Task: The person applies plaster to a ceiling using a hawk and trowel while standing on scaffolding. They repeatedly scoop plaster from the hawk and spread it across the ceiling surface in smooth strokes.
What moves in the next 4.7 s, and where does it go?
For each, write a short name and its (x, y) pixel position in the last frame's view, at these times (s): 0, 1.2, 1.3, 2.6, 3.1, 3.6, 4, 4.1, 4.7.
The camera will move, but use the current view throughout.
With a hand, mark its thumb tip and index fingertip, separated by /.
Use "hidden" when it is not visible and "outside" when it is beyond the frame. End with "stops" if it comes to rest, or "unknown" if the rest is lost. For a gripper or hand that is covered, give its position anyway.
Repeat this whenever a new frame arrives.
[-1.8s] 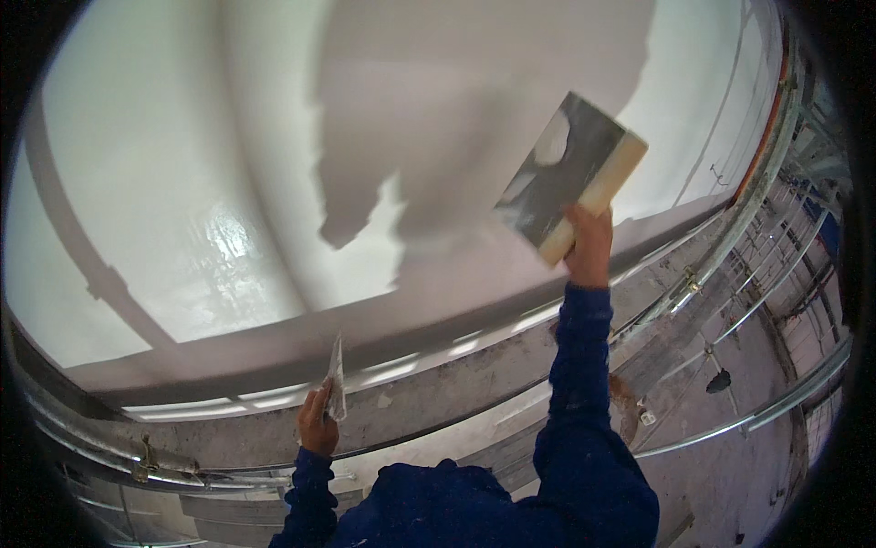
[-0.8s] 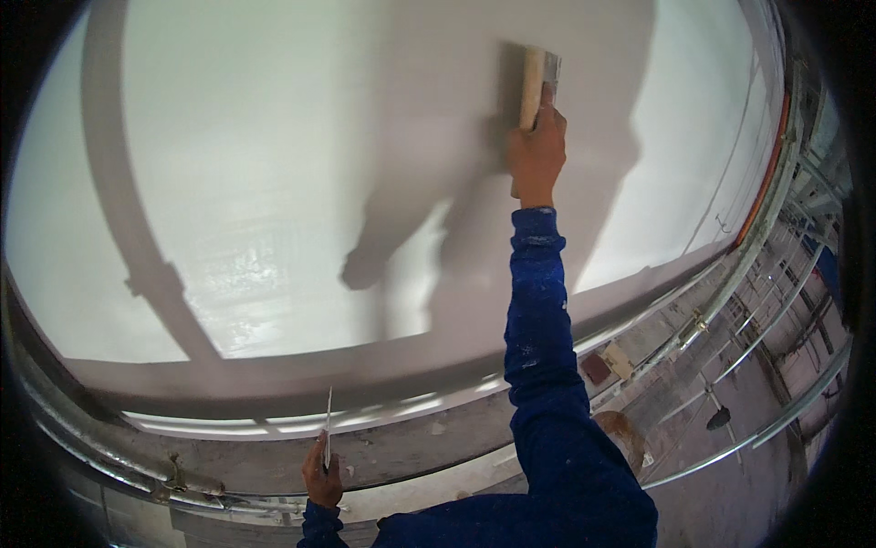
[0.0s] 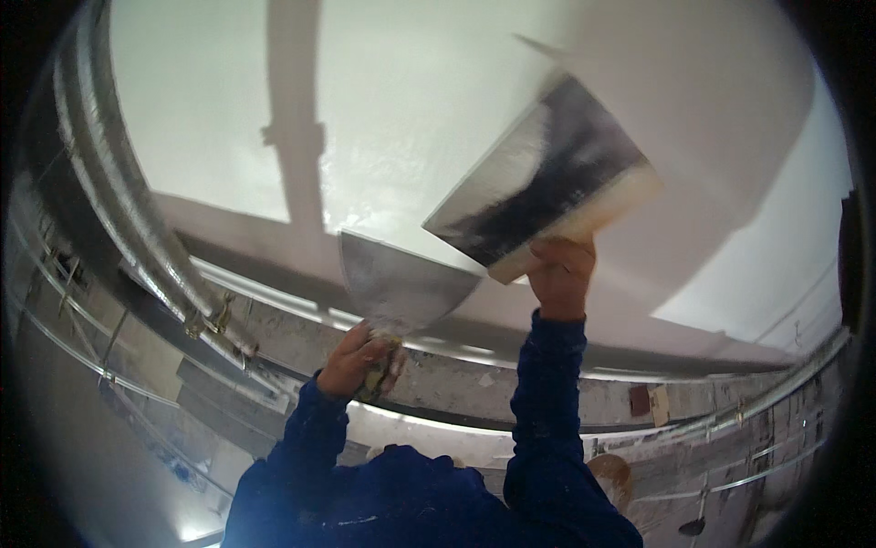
wide rectangular skimming blade with wooden grip: (547, 178) (741, 188) (737, 187) (431, 222) (601, 300) (742, 202) (660, 95) (649, 87) (370, 140)
triangular metal putty knife: (398, 299) (413, 332) (409, 332) (327, 336) (378, 329) (411, 325) (359, 312) (354, 311) (284, 338)
left hand: (383, 337)/(395, 337) (402, 356)/(413, 368) (397, 356)/(409, 368) (322, 377)/(331, 385) (379, 361)/(386, 360) (400, 352)/(410, 359) (348, 342)/(361, 349) (343, 342)/(357, 350) (288, 372)/(300, 379)
right hand: (541, 245)/(550, 211) (728, 198)/(749, 184) (723, 197)/(745, 182) (446, 276)/(445, 258) (600, 340)/(607, 321) (739, 208)/(760, 198) (638, 117)/(681, 88) (626, 109)/(670, 79) (389, 161)/(390, 114)

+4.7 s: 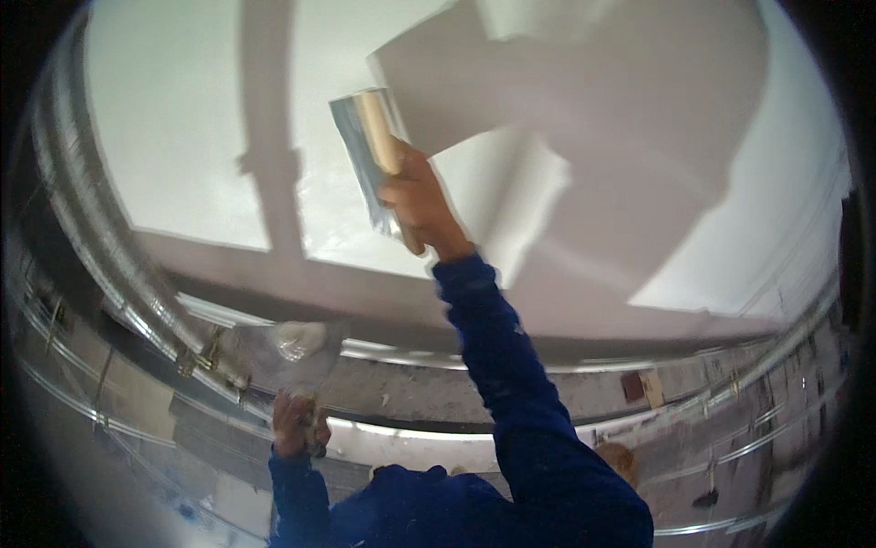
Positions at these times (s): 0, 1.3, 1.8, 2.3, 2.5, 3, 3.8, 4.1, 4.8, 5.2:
wide rectangular skimming blade with wooden grip: (371, 164) (715, 185) (583, 131) (364, 205) (444, 252) (509, 385) (751, 196) (734, 158) (591, 18) (489, 59)
triangular metal putty knife: (292, 364) (408, 353) (333, 346) (296, 360) (349, 351) (484, 346) (492, 356) (457, 353) (347, 341) (343, 307)
left hand: (299, 398)/(311, 404) (406, 385)/(414, 392) (331, 379)/(341, 388) (312, 395)/(320, 402) (351, 397)/(359, 403) (472, 363)/(481, 332) (481, 377)/(489, 354) (446, 377)/(454, 354) (349, 368)/(344, 349) (352, 349)/(360, 352)
right hand: (390, 184)/(389, 138) (705, 196)/(728, 175) (562, 153)/(602, 114) (393, 234)/(386, 207) (452, 305)/(449, 280) (537, 379)/(522, 377) (752, 195)/(755, 184) (738, 156)/(747, 145) (566, 27)/(609, 5) (520, 73)/(521, 51)

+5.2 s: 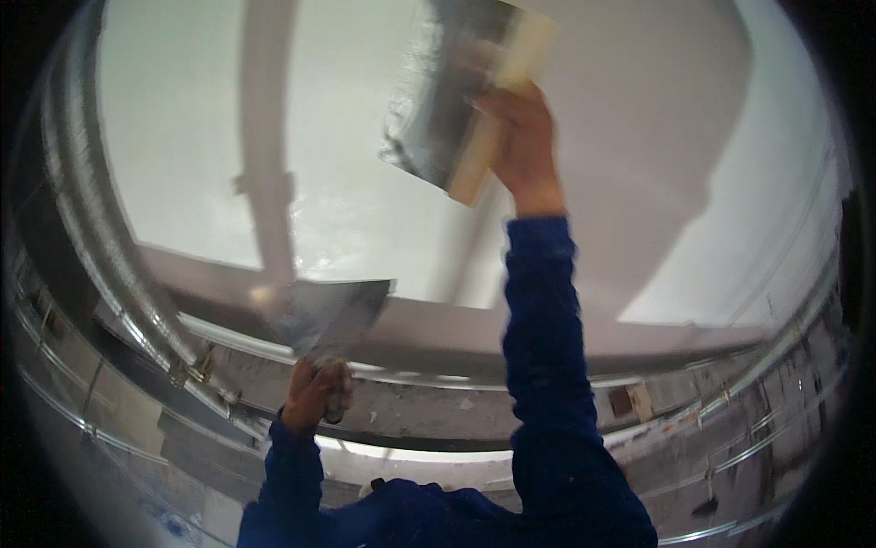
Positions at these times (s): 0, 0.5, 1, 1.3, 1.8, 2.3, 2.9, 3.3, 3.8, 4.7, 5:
wide rectangular skimming blade with wooden grip: (458, 90) (506, 339) (703, 232) (704, 171) (588, 100) (359, 110) (467, 343) (594, 333) (693, 198) (341, 157) (429, 259)
triangular metal putty knife: (326, 323) (409, 305) (399, 360) (399, 354) (323, 353) (271, 367) (381, 363) (415, 358) (417, 368) (260, 371) (324, 362)
left hand: (335, 363)/(343, 366) (396, 376)/(397, 358) (396, 387)/(407, 398) (394, 384)/(403, 396) (316, 384)/(327, 392) (275, 402)/(288, 410) (380, 408)/(383, 408) (410, 387)/(417, 391) (416, 399)/(421, 406) (262, 403)/(274, 408) (328, 407)/(333, 415)
right hand: (487, 102)/(489, 81) (519, 349)/(517, 324) (698, 250)/(705, 237) (704, 178)/(721, 159) (566, 123)/(605, 92) (354, 143)/(368, 101) (468, 377)/(464, 355) (595, 354)/(600, 343) (683, 218)/(704, 197) (352, 208)/(367, 154) (449, 313)/(441, 300)

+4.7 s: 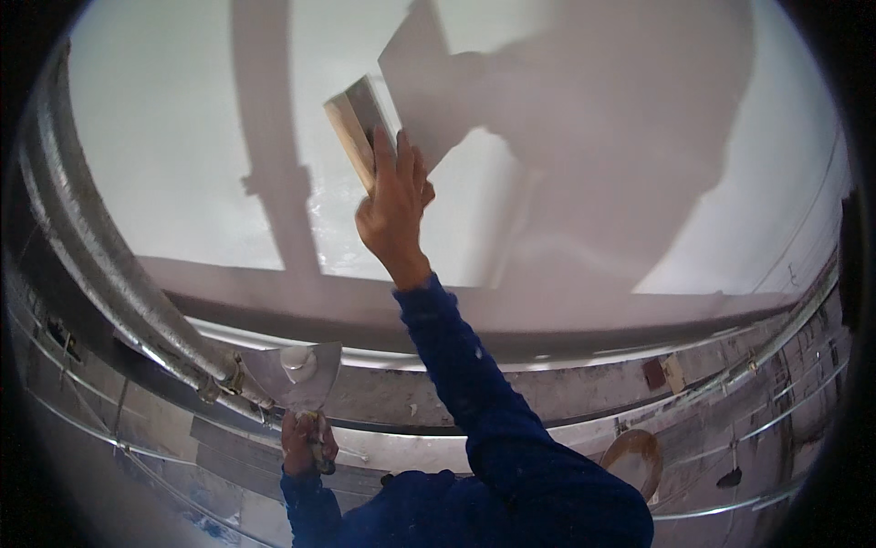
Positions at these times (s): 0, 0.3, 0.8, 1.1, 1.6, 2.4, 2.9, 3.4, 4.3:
wide rectangular skimming blade with wooden grip: (367, 142) (476, 250) (598, 337) (755, 196) (724, 102) (378, 53) (512, 301) (753, 190) (600, 68)
triangular metal putty knife: (298, 381) (368, 367) (456, 332) (469, 338) (419, 348) (318, 362) (422, 344) (463, 336) (347, 352)
left hand: (305, 415)/(317, 417) (376, 414)/(381, 421) (457, 371)/(457, 362) (467, 367)/(469, 365) (419, 381)/(423, 380) (320, 398)/(329, 400) (421, 396)/(423, 393) (459, 369)/(462, 371) (345, 385)/(357, 391)
right hand: (384, 198)/(396, 137) (502, 307)/(493, 293) (613, 364)/(609, 347) (750, 215)/(758, 197) (708, 108)/(732, 90) (405, 97)/(403, 37) (511, 347)/(508, 329) (743, 209)/(752, 190) (577, 94)/(614, 56)

